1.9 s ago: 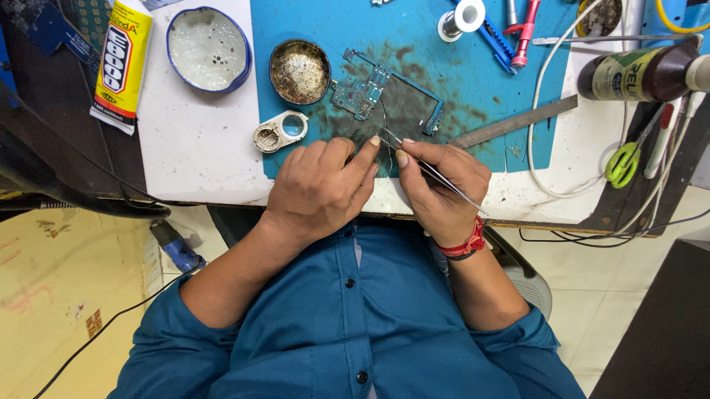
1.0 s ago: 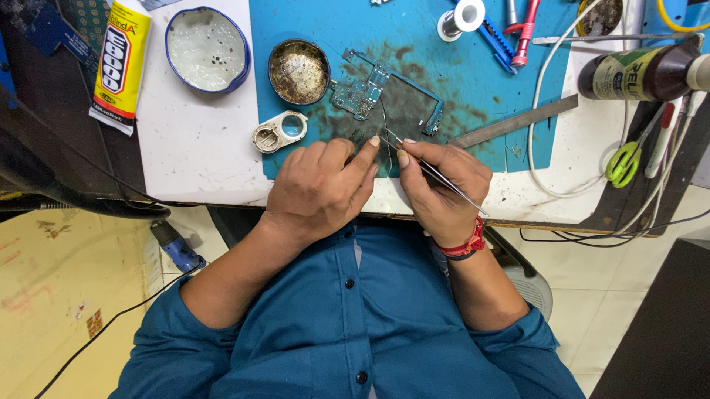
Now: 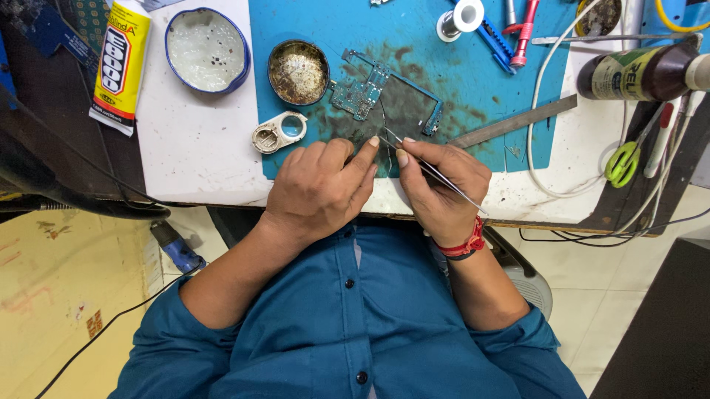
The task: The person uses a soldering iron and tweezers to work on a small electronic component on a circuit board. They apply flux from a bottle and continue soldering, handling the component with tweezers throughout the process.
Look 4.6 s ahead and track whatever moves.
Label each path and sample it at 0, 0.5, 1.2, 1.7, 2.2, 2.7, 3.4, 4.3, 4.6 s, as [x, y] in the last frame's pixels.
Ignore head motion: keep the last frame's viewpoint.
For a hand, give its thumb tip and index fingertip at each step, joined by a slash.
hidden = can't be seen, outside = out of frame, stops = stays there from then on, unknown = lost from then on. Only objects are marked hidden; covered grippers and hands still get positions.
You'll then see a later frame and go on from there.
metal tweezers: [434, 172] [435, 172] [434, 173] [434, 173] [433, 173] [431, 173] [449, 185] [429, 187] [439, 166]
left hand: [373, 171]/[376, 139] [372, 171]/[375, 142] [372, 169]/[374, 139] [371, 169]/[373, 139] [371, 169]/[373, 140] [370, 169]/[373, 140] [373, 177]/[369, 165] [371, 189]/[368, 182] [280, 119]/[236, 94]
right hand: [404, 153]/[409, 138] [405, 153]/[409, 140] [403, 154]/[408, 143] [402, 155]/[407, 144] [402, 155]/[407, 143] [401, 156]/[405, 143] [411, 167]/[423, 158] [398, 183]/[407, 176] [409, 162]/[422, 147]

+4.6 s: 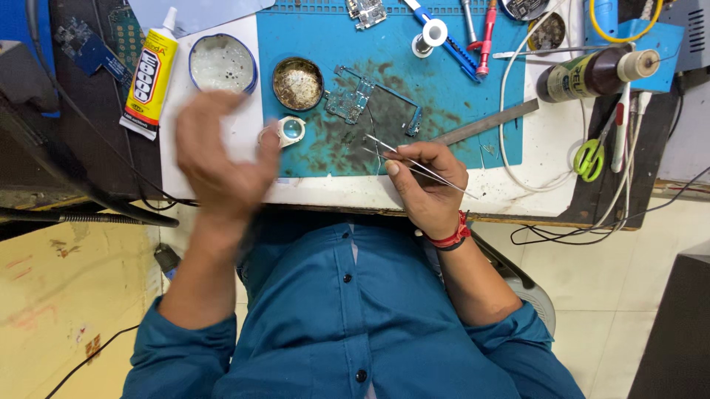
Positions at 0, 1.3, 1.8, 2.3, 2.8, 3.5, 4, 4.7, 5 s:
metal tweezers: [419, 168] [398, 195] [403, 196] [428, 173] [419, 167] [422, 169] [415, 172] [423, 172] [422, 168]
blue tin of white flux paste: [223, 67] [328, 161] [327, 161] [243, 123] [210, 101] stops
white folding magnifier loupe: [285, 132] [285, 132] [285, 132] [287, 129] [271, 129] stops
left hand: [282, 127]/[247, 106] [346, 180]/[304, 142] [348, 179]/[302, 143] [277, 145]/[212, 114] [274, 143]/[235, 115] [360, 174]/[352, 153] [361, 173]/[354, 151] stops
right hand: [393, 166]/[403, 152] [374, 181]/[385, 176] [380, 184]/[389, 181] [406, 166]/[412, 153] [397, 159]/[401, 148] [399, 160]/[404, 150] [393, 163]/[397, 156] [398, 163]/[405, 156] [401, 168]/[407, 154]

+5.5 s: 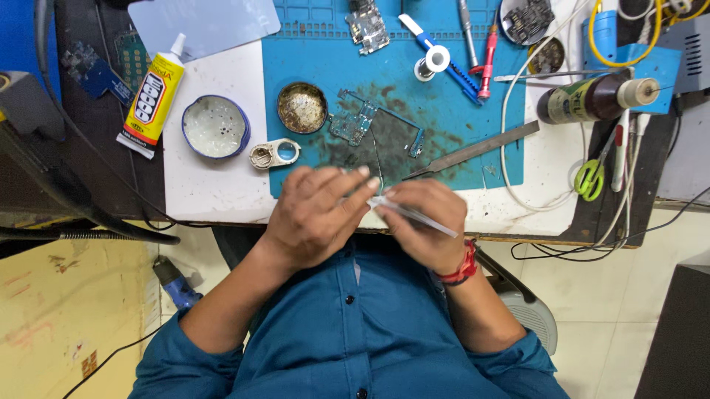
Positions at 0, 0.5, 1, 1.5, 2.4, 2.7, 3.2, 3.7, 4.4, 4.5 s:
metal tweezers: [413, 215] [312, 190] [316, 151] [319, 152] [318, 156] [319, 156] [318, 159] [320, 164] stops
green soldering iron: hidden outside outside outside outside outside outside outside [701, 174] [693, 185]
left hand: [363, 206]/[373, 180] [344, 195]/[347, 175] [343, 169]/[347, 154] [345, 167]/[341, 171] [347, 169]/[347, 170] [346, 170]/[344, 175] [345, 172]/[348, 164] [347, 172]/[349, 160] [340, 170]/[343, 158] [342, 169]/[343, 157]
right hand: [385, 207]/[394, 195] [437, 216]/[454, 190] [548, 175]/[542, 175] [539, 168]/[534, 170] [536, 169]/[533, 171] [535, 169]/[532, 171] [536, 170]/[532, 171] [667, 172]/[665, 151] outside [684, 207]/[683, 208]

